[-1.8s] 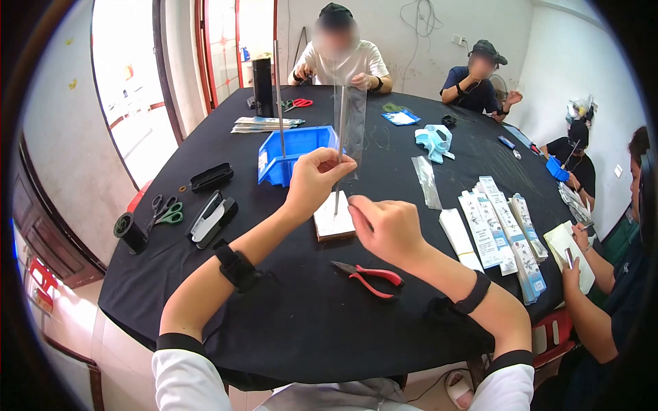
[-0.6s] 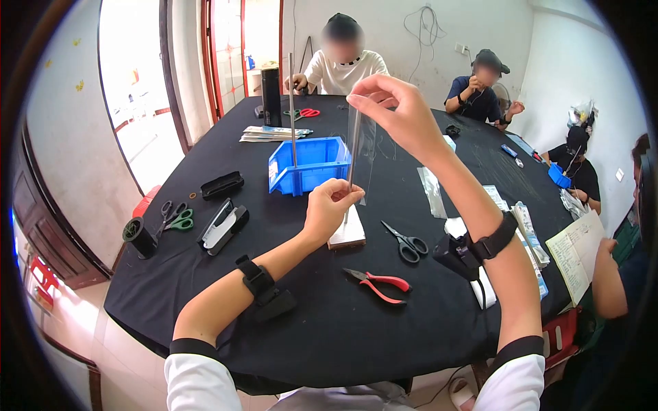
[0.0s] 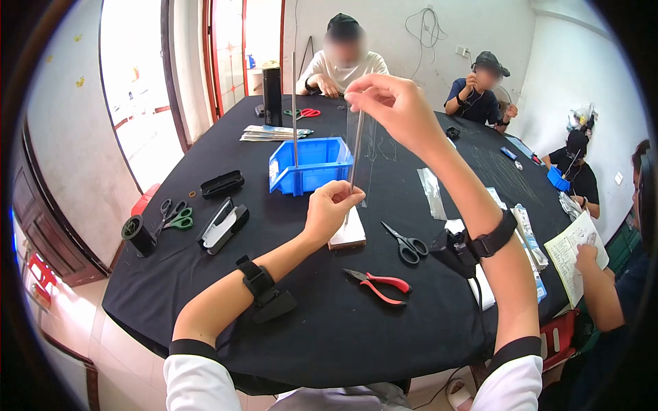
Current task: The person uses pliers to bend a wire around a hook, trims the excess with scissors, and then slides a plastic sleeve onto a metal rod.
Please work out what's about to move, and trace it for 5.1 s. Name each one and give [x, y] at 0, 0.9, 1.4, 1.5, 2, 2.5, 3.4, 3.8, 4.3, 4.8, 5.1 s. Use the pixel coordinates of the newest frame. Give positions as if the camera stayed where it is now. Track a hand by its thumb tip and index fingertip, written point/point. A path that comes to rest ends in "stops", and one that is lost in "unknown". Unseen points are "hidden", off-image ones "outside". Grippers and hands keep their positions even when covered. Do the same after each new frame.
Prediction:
clear plastic sleeve: [360, 149] [359, 150] [360, 148] [360, 148] [375, 88] hidden hidden [343, 152] stops
red-handled pliers: [377, 283] [377, 283] [377, 283] [377, 283] [377, 283] [377, 283] [377, 283] [377, 283] [376, 283] [384, 271] [384, 271]
left hand: [361, 196]/[357, 197] [361, 197]/[359, 198] [360, 199]/[359, 199] [360, 200]/[358, 200] [367, 211]/[356, 198] [350, 196]/[347, 193] [339, 231]/[334, 236] [303, 304]/[287, 289] [311, 326]/[306, 320] [339, 267]/[335, 267] [342, 264]/[332, 271]
right hand: [353, 98]/[353, 98] [373, 104]/[371, 103] [372, 106]/[373, 103] [370, 105]/[373, 102] [430, 32]/[436, 32] [501, 93]/[502, 92] [428, 220]/[428, 218] [384, 282]/[393, 274] [381, 282]/[391, 275] [407, 243]/[415, 244] [412, 171]/[415, 173]

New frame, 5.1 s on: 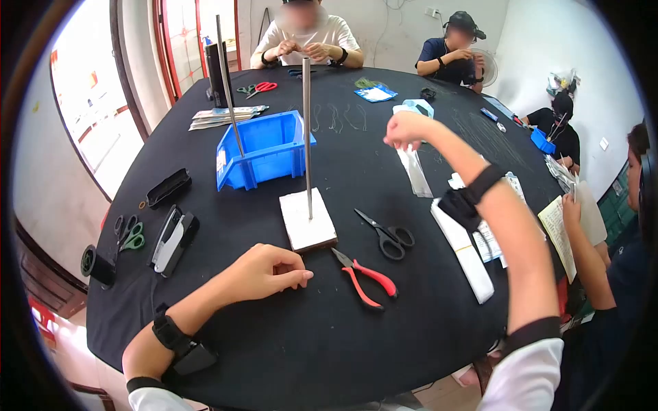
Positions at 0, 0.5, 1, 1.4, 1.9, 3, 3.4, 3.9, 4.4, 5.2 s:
small hook with thin green wire: hidden [360, 127] [372, 111] [357, 209] [301, 278] [298, 274] [303, 278] [298, 295] [298, 306] [292, 304]
left hand: [310, 277]/[300, 284] [305, 267]/[299, 278] [304, 266]/[299, 278] [305, 250]/[291, 207] [294, 280]/[298, 281] [282, 278]/[288, 279] [284, 279]/[295, 288] [285, 269]/[303, 272] [294, 289]/[302, 300] [290, 283]/[302, 296]
right hand: [386, 142]/[391, 145] [363, 126]/[375, 119] [373, 105]/[380, 106] [362, 199]/[363, 196] [308, 275]/[308, 276] [312, 275]/[308, 272] [323, 273]/[319, 272] [325, 290]/[311, 286] [314, 291]/[308, 283] [315, 271]/[306, 262]

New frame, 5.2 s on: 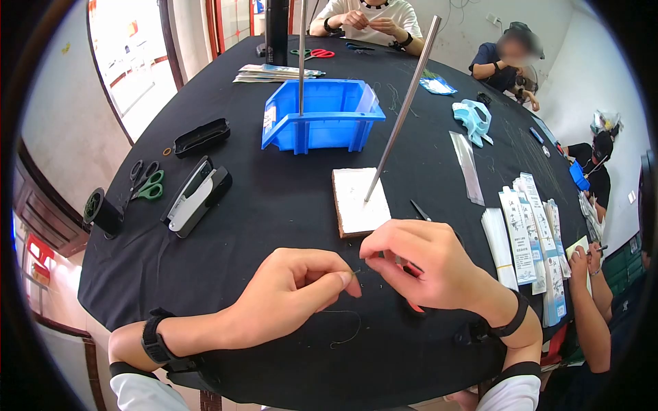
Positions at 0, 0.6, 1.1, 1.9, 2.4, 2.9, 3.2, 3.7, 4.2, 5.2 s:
red-handled pliers: [410, 271] [410, 271] [410, 271] [409, 243] [381, 249] [378, 258] [383, 263] stops
small hook with thin green wire: [344, 303] [347, 303] [342, 299] [327, 294] [329, 289] [328, 290] stops
left hand: [349, 277]/[357, 294] [344, 287]/[351, 298] [339, 272]/[347, 281] [325, 251]/[337, 264] [324, 253]/[337, 259] [324, 250]/[336, 256] [331, 258]/[339, 261] [328, 257]/[338, 268] [329, 261]/[337, 274] [335, 259]/[339, 269]
right hand: [377, 266]/[373, 255] [374, 282]/[368, 276] [379, 263]/[392, 253] [398, 263]/[400, 261] [380, 273]/[388, 255] [376, 280]/[391, 266] [372, 280]/[396, 271] [376, 280]/[401, 272] stops

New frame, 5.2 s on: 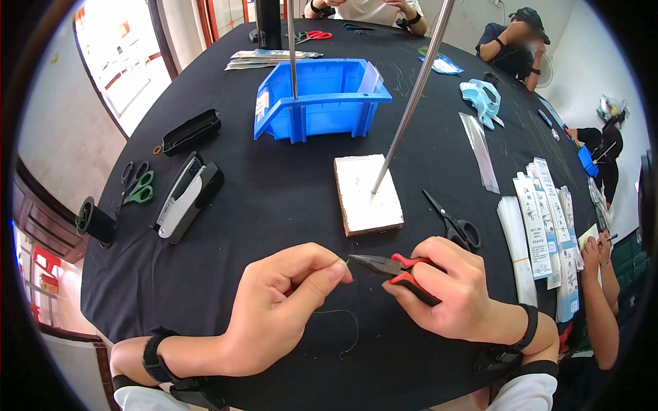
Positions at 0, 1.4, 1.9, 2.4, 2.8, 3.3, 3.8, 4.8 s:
red-handled pliers: [399, 270] [392, 279] [397, 289] [394, 293] [393, 296] [399, 292] [400, 292] [402, 268]
small hook with thin green wire: [337, 306] [329, 303] [342, 302] [334, 309] [337, 309] [328, 295] [330, 289] [312, 301]
left hand: [339, 270]/[345, 280] [331, 264]/[331, 265] [343, 267]/[351, 255] [351, 271]/[364, 258] [356, 278]/[365, 264] [343, 279]/[358, 256] [347, 289]/[362, 265] [350, 269]/[359, 249]
right hand: [388, 289]/[415, 281] [390, 300]/[382, 287] [389, 317]/[391, 310] [391, 317]/[397, 329] [392, 320]/[401, 327] [406, 315]/[406, 320] [402, 316]/[401, 304] [400, 290]/[412, 275]

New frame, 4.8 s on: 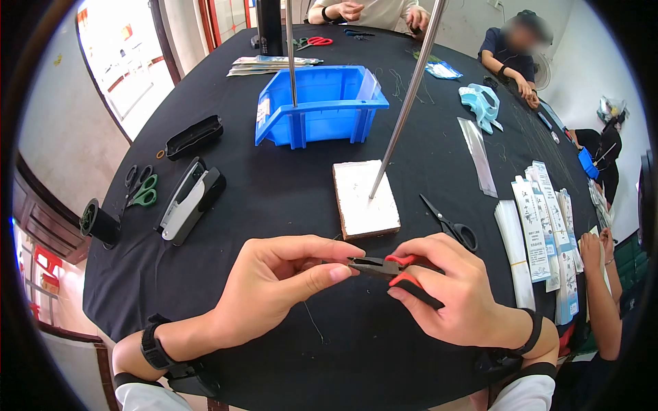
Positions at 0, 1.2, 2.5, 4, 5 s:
red-handled pliers: [397, 270] [397, 272] [390, 278] [398, 275] [425, 297]
small hook with thin green wire: [308, 301] [309, 311] [308, 310] [324, 291] [375, 314]
left hand: [345, 270]/[354, 251] [332, 262]/[343, 278] [334, 268]/[338, 273] [335, 275]/[338, 286] [367, 321]/[368, 336]
right hand: [395, 292]/[407, 277] [402, 286]/[416, 278] [386, 296]/[407, 281] [386, 298]/[392, 273] [392, 316]/[388, 307]

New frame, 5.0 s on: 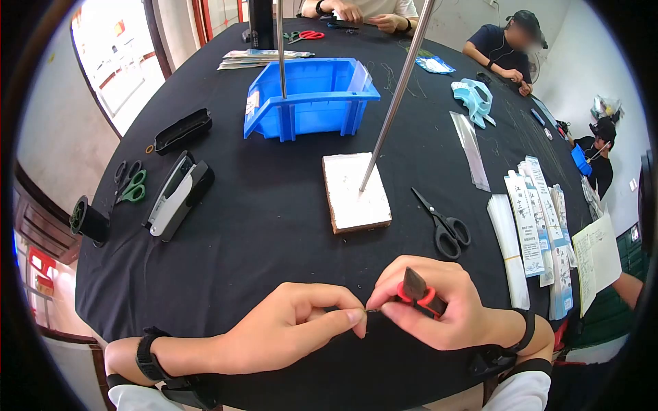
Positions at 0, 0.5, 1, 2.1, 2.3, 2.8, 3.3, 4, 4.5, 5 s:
red-handled pliers: [418, 293] [411, 289] [401, 300] [381, 261] [380, 266] [386, 273] [388, 269] [381, 267] [374, 279] [378, 278]
small hook with thin green wire: [367, 310] [366, 311] [365, 307] [307, 291] [309, 290] [312, 291] [320, 294] [306, 266] stops
left hand: [359, 317]/[361, 333] [351, 320]/[351, 315] [352, 307]/[361, 314] [320, 263]/[335, 263] [323, 264]/[337, 264] [327, 266]/[336, 274] [327, 281]/[334, 286] [317, 255]/[318, 257] [325, 263]/[323, 257] [325, 265]/[325, 264]
right hand: [385, 312]/[380, 303] [380, 314]/[381, 306] [382, 304]/[378, 295] [388, 285]/[389, 267] [381, 287]/[394, 272] [378, 293]/[393, 262] [383, 286]/[395, 261] [387, 275]/[371, 273] [380, 292]/[368, 290] [378, 290]/[374, 278]

